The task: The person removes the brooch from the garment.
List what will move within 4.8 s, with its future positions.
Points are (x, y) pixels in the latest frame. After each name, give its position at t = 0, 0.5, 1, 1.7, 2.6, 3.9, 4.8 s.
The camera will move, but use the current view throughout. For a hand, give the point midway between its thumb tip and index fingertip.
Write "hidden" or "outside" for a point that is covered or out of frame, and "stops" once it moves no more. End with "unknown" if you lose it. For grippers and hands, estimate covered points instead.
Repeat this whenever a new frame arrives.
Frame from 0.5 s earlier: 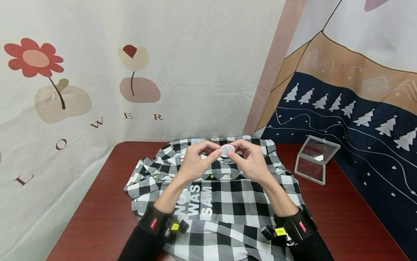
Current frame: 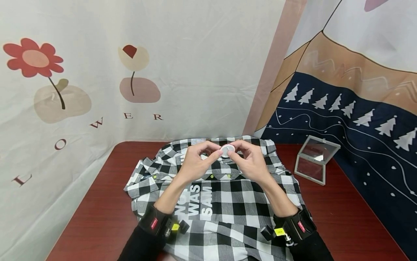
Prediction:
round red and white badge brooch: (227, 150) (227, 150) (227, 149) (225, 152) (224, 152) (236, 164) (260, 173)
left hand: (223, 153) (223, 152) (223, 151) (223, 152) (224, 151) (218, 163) (242, 171)
right hand: (229, 151) (229, 151) (228, 151) (228, 151) (228, 152) (235, 166) (259, 173)

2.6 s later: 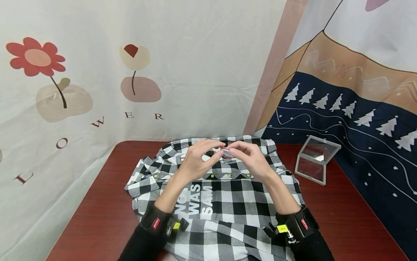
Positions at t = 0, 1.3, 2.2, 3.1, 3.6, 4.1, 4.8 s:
round red and white badge brooch: (225, 152) (236, 163) (260, 172) (299, 166) (313, 164) stops
left hand: (225, 151) (218, 162) (242, 170) (277, 176) (287, 179) stops
right hand: (229, 151) (235, 166) (259, 173) (299, 167) (315, 164) (314, 164) (312, 165)

